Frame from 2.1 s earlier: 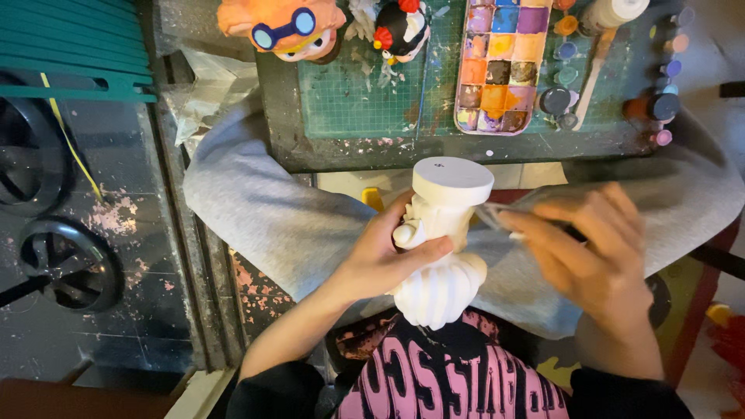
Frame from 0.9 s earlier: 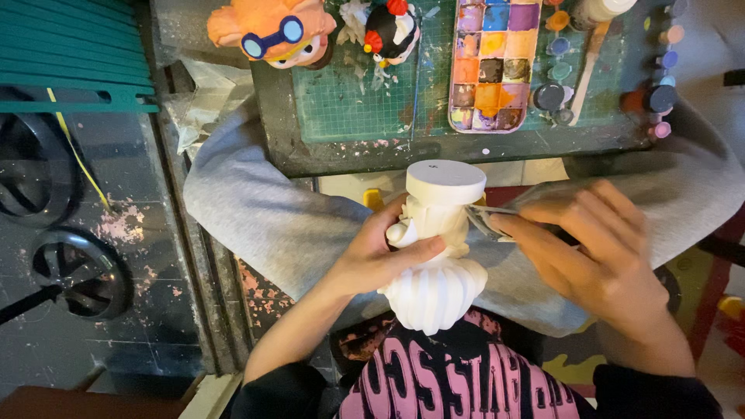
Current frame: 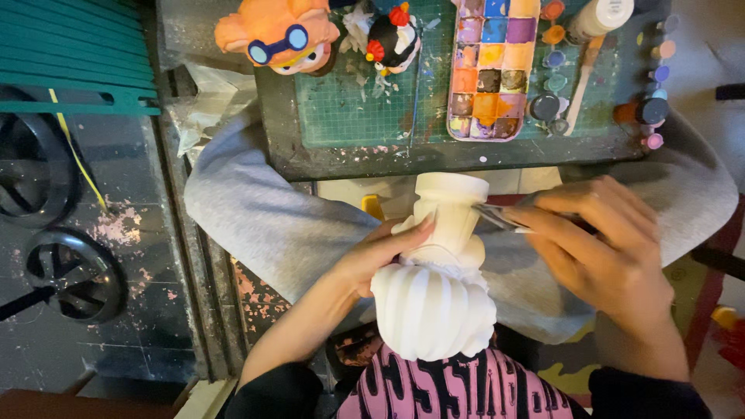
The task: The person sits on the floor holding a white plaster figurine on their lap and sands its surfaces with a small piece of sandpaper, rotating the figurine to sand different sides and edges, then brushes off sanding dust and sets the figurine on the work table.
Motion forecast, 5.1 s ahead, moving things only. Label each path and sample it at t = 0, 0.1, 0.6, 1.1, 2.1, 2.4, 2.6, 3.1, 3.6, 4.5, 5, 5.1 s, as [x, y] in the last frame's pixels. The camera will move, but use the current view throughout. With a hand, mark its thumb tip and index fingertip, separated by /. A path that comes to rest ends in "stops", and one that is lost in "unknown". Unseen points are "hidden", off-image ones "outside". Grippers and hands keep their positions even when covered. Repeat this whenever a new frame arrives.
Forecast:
white plaster figurine: [440, 268] [442, 270] [446, 270] [451, 279] [450, 280] [445, 274] [447, 274] [438, 265] [444, 265] [447, 258] [451, 264] [445, 259]
folded piece of sandpaper: [502, 218] [488, 210] [490, 189] [518, 213] [558, 201] [534, 214] [520, 207] [531, 187] [502, 193] [511, 185] [492, 189] [502, 188]
left hand: [427, 223]/[451, 222] [428, 225]/[452, 223] [434, 229]/[454, 217] [445, 243]/[461, 237] [443, 240]/[460, 234] [435, 231]/[453, 226] [437, 233]/[453, 226] [409, 224]/[457, 213] [432, 229]/[453, 220] [438, 225]/[456, 214] [440, 231]/[451, 224] [439, 229]/[456, 217]
right hand: [529, 226]/[518, 209] [507, 217]/[500, 198] [490, 196]/[499, 172] [510, 217]/[509, 192] [545, 201]/[547, 178] [530, 214]/[530, 195] [510, 207]/[511, 184] [521, 188]/[527, 162] [500, 188]/[511, 171] [501, 188]/[506, 156] [490, 193]/[498, 165] [491, 192]/[499, 165]

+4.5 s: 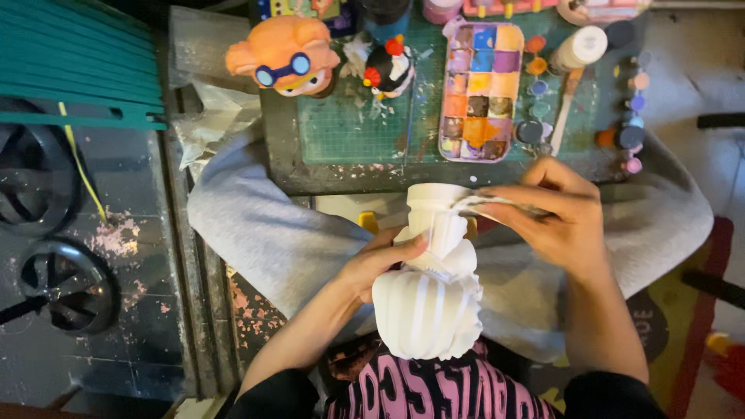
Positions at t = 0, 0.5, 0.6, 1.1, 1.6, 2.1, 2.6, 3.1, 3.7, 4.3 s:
white plaster figurine: [434, 274] [439, 280] [433, 275] [426, 274] [430, 282] [436, 292] [425, 312] [419, 311] [425, 305] [431, 305]
folded piece of sandpaper: [491, 206] [475, 209] [483, 208] [520, 223] [480, 216] [485, 229] [477, 256] [496, 270] [474, 261] [476, 257]
left hand: [426, 241]/[444, 232] [428, 248]/[440, 241] [426, 245]/[445, 235] [411, 239]/[433, 237] [418, 245]/[439, 238] [420, 255]/[444, 239] [401, 274]/[457, 262] [394, 289]/[452, 260] [404, 275]/[448, 256] [411, 267]/[452, 245]
right hand: [482, 208]/[486, 179] [473, 213]/[479, 187] [474, 212]/[480, 187] [516, 219]/[523, 201] [477, 216]/[489, 200] [483, 224]/[500, 214] [488, 249]/[496, 248] [498, 266]/[509, 263] [496, 258]/[491, 251] [492, 255]/[492, 252]

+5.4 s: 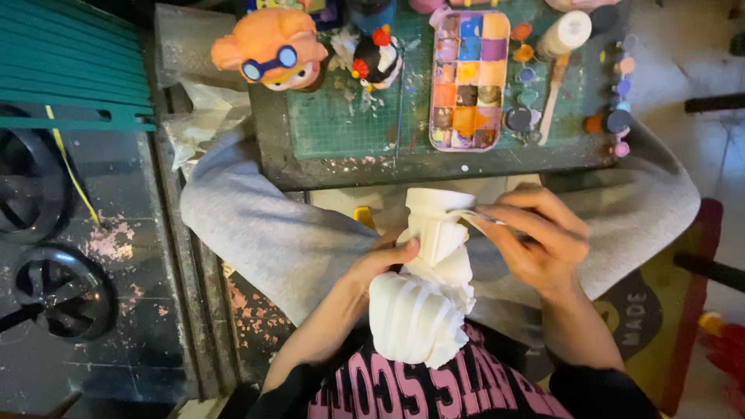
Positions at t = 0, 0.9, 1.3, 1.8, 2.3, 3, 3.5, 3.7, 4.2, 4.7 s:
white plaster figurine: [427, 279] [430, 269] [437, 271] [404, 253] [403, 265] [393, 260] [380, 254] [383, 250] [401, 277] [412, 291]
folded piece of sandpaper: [476, 219] [486, 215] [485, 216] [522, 208] [501, 213] [476, 212] [472, 215] [463, 213] [464, 218] [471, 227]
left hand: [414, 242]/[432, 227] [419, 236]/[439, 228] [422, 237]/[439, 228] [398, 226]/[436, 219] [383, 229]/[446, 229] [370, 214]/[446, 224] [358, 211]/[436, 224] [369, 211]/[440, 229] [370, 238]/[442, 251] [381, 245]/[447, 261]
right hand: [484, 215]/[492, 204] [490, 209]/[499, 198] [490, 212]/[500, 201] [519, 201]/[533, 189] [499, 207]/[513, 192] [471, 206]/[487, 202] [465, 215]/[484, 205] [455, 209]/[474, 205] [456, 211]/[477, 209] [463, 225]/[485, 221]

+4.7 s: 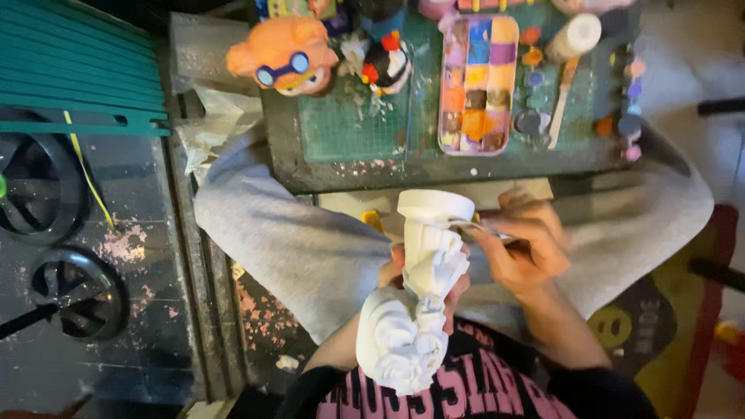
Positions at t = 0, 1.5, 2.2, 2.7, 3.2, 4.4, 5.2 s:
white plaster figurine: [419, 294] [423, 308] [426, 296] [426, 288] [431, 281] [418, 287] [396, 265]
folded piece of sandpaper: [480, 229] [497, 256] [479, 242] [480, 254] [483, 215] [484, 224] [528, 224]
left hand: [388, 248]/[455, 264] [396, 279]/[451, 246] [408, 274]/[433, 245] [405, 264]/[434, 241] [406, 244]/[438, 226] [390, 249]/[455, 243] [396, 218]/[459, 262]
right hand: [471, 227]/[494, 223] [495, 251]/[510, 244] [503, 245]/[492, 237] [500, 248]/[496, 243] [491, 215]/[506, 204] [488, 224]/[503, 213] [546, 218]/[551, 192]

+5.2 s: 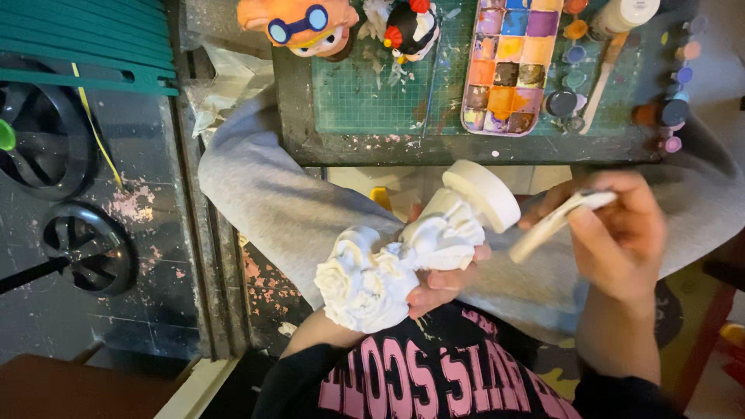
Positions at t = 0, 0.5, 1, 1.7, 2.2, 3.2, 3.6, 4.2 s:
white plaster figurine: [407, 254] [413, 259] [417, 294] [416, 174] [441, 168] [407, 129] [401, 122] [393, 115]
folded piece of sandpaper: [559, 221] [548, 213] [543, 259] [490, 265] [494, 289] hidden hidden [439, 226]
left hand: [410, 203]/[477, 256] [422, 215]/[480, 279] [403, 294]/[469, 309] [389, 226]/[425, 177] [384, 257]/[452, 195] [449, 210]/[374, 87] [442, 195]/[366, 86] [442, 179]/[349, 74]
right hand: [581, 216]/[590, 187] [548, 271]/[524, 160] [515, 321]/[496, 217] [515, 221]/[481, 203] [525, 265]/[471, 224] [493, 228]/[475, 208] [480, 238]/[463, 211] [472, 239]/[445, 215]

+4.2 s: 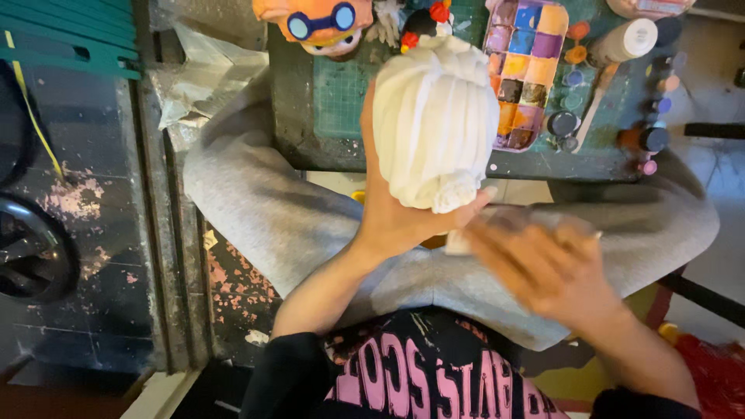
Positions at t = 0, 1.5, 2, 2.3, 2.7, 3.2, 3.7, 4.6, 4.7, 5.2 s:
white plaster figurine: [435, 134] [444, 133] [434, 122] [430, 118] [432, 112] [426, 113] [443, 132] [440, 146] [440, 142] [416, 164]
folded piece of sandpaper: [459, 242] [522, 197] [460, 229] [467, 214] [465, 215] [468, 209] [476, 224] [472, 244] [483, 218] [543, 213]
left hand: [478, 199]/[393, 90] [476, 201]/[407, 85] [488, 182]/[385, 78] [487, 166]/[375, 78] [490, 164]/[377, 75] [490, 162]/[378, 80] [477, 199]/[421, 106] [455, 214]/[440, 136] [457, 213]/[442, 141] [392, 221]/[415, 172]
right hand: [490, 255]/[467, 231] [502, 232]/[472, 219] [500, 230]/[473, 216] [498, 223]/[476, 207] [505, 224]/[475, 207] [503, 225]/[470, 202] [512, 227]/[482, 209] [505, 238]/[480, 223] [501, 241]/[479, 228] [556, 209]/[548, 208]

